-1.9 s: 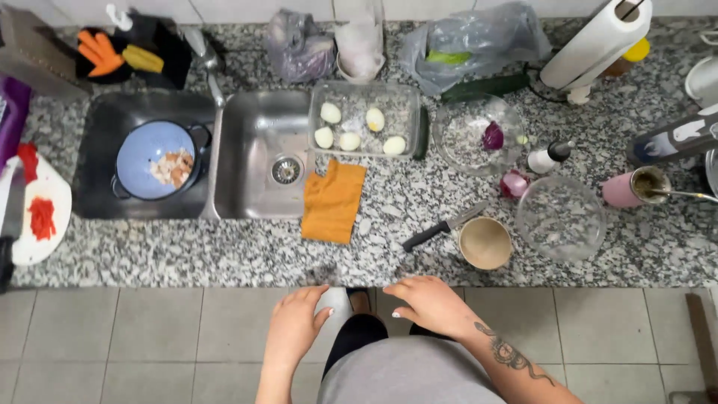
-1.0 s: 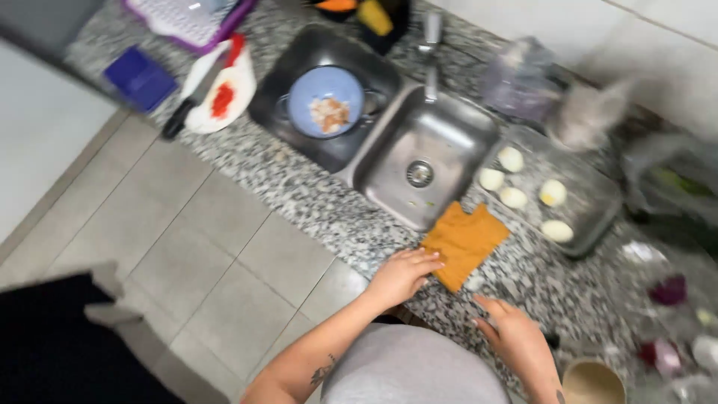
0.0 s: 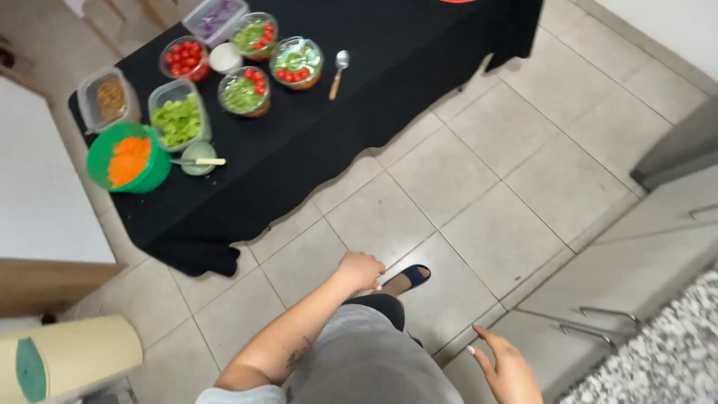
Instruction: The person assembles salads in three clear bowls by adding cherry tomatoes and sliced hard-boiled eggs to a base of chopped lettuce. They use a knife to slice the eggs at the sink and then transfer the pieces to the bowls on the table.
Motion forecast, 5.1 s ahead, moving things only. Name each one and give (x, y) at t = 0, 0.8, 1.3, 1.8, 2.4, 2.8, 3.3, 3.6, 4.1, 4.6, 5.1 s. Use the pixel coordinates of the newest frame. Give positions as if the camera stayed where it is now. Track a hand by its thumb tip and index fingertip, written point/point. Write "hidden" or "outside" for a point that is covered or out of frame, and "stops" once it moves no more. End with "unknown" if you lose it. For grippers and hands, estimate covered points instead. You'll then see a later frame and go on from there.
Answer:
cream-handled paring knife: (202, 162) (166, 126) (391, 90) outside outside outside outside outside outside outside outside
left hand: (381, 286)/(382, 273) (205, 148)/(220, 152) (383, 162)/(390, 170) outside outside outside outside outside outside outside outside
right hand: (474, 347)/(476, 327) (386, 185)/(385, 174) (400, 158)/(402, 149) outside outside outside outside outside outside outside outside

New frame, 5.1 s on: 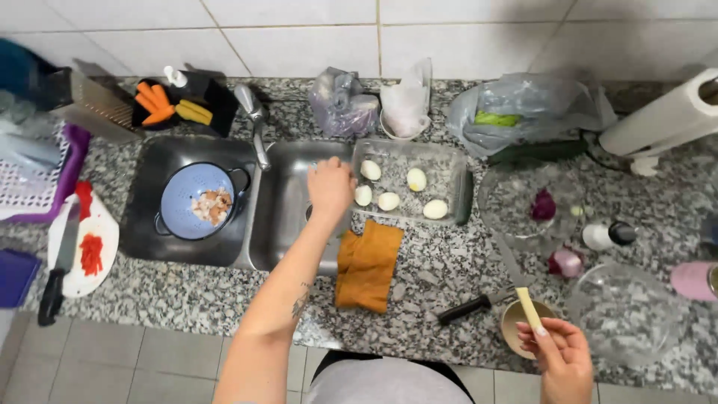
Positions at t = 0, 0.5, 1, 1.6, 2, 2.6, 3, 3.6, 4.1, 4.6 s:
cream-handled paring knife: (522, 288) (545, 253) (515, 236) (397, 239) (393, 237) (398, 237) (396, 237) (399, 235) (408, 235) (316, 275)
peeled hard-boiled egg: (388, 201) (396, 200) (400, 190) (369, 211) (370, 210) (375, 212) (372, 212) (379, 209) (380, 205) (317, 315)
left hand: (351, 179)/(345, 175) (392, 201)/(388, 190) (402, 192)/(402, 181) (359, 219)/(372, 193) (360, 218)/(376, 198) (365, 218)/(384, 202) (361, 221)/(374, 194) (366, 215)/(383, 199) (365, 194)/(391, 187) (296, 319)/(313, 300)
right hand: (544, 325)/(544, 325) (561, 293)/(558, 270) (517, 264)/(522, 247) (420, 272)/(410, 256) (416, 271)/(406, 254) (416, 271)/(408, 255) (417, 271)/(407, 257) (417, 267)/(406, 247) (425, 260)/(416, 238) (318, 314)/(336, 302)

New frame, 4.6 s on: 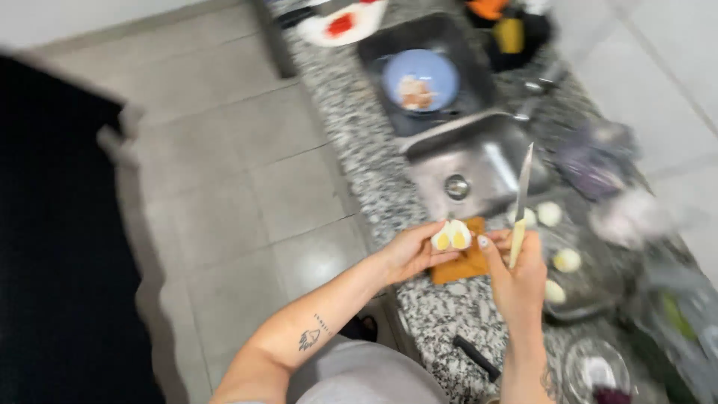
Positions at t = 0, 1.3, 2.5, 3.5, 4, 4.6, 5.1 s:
cream-handled paring knife: (521, 219) outside outside outside outside outside outside
peeled hard-boiled egg: (451, 236) outside outside outside outside outside outside
left hand: (444, 220)/(459, 226) outside outside outside outside outside outside
right hand: (481, 237)/(502, 247) outside outside outside outside outside outside

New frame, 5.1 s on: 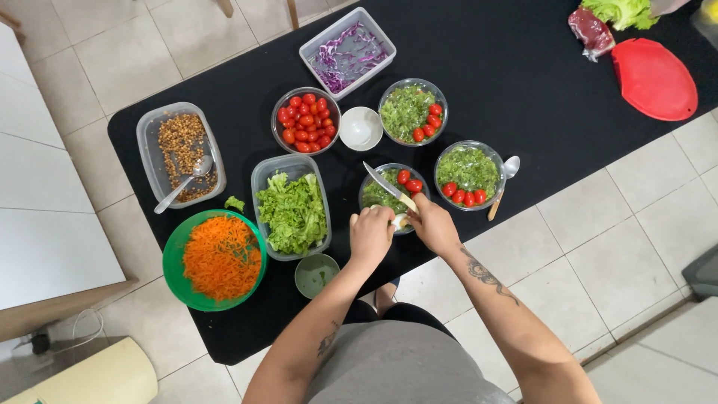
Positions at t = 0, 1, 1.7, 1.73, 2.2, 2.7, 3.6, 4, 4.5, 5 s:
cream-handled paring knife: (398, 194) (393, 194) (535, 294) (540, 313) outside outside outside outside outside outside
peeled hard-boiled egg: (396, 222) (396, 223) (381, 213) stops
left hand: (393, 227)/(390, 221) (395, 224)/(392, 218) (472, 271)/(479, 261) (480, 283)/(487, 274) outside outside outside outside outside outside
right hand: (409, 222)/(412, 211) (404, 216)/(408, 208) (510, 310)/(518, 318) (518, 326)/(523, 334) outside outside outside outside outside outside

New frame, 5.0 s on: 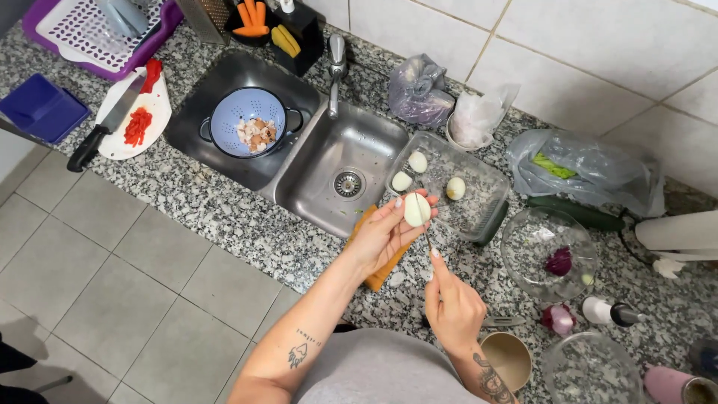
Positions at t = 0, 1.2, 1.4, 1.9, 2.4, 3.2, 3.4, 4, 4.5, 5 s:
cream-handled paring knife: (429, 240) (429, 240) (428, 240) (428, 240) (420, 234) (360, 244) (233, 351) outside outside outside
peeled hard-boiled egg: (416, 209) (418, 211) (419, 212) (421, 213) (414, 214) (333, 287) (267, 382) outside outside outside
left hand: (405, 202)/(425, 193) (408, 205)/(428, 194) (408, 206)/(426, 195) (410, 206)/(429, 195) (400, 202)/(422, 198) (317, 283)/(328, 267) (247, 385)/(251, 360) outside outside outside
right hand: (438, 274)/(434, 256) (434, 274)/(433, 254) (435, 273)/(433, 254) (435, 272)/(433, 252) (428, 268)/(426, 245) (341, 273)/(355, 270) (254, 390)/(263, 367) outside outside outside

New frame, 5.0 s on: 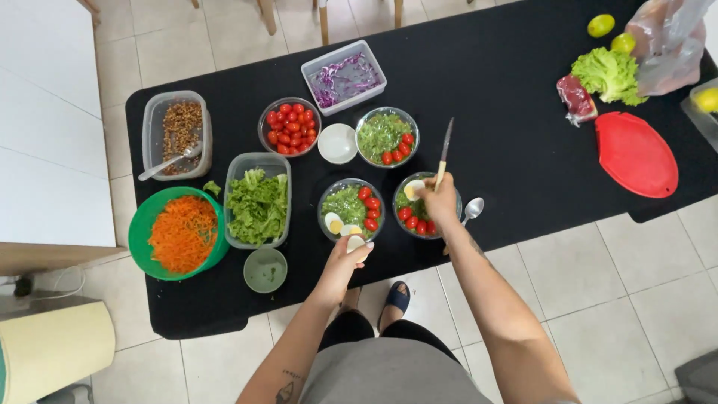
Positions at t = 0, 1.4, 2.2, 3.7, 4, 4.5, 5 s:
cream-handled paring knife: (442, 163) (443, 149) (447, 155) outside outside outside outside
peeled hard-boiled egg: (356, 245) (411, 179) (409, 190) hidden hidden hidden hidden
left hand: (376, 244)/(364, 237) (411, 191)/(411, 163) (406, 182)/(409, 180) outside outside outside outside
right hand: (417, 193)/(433, 183) (416, 177)/(436, 171) (430, 179)/(440, 178) outside outside outside outside

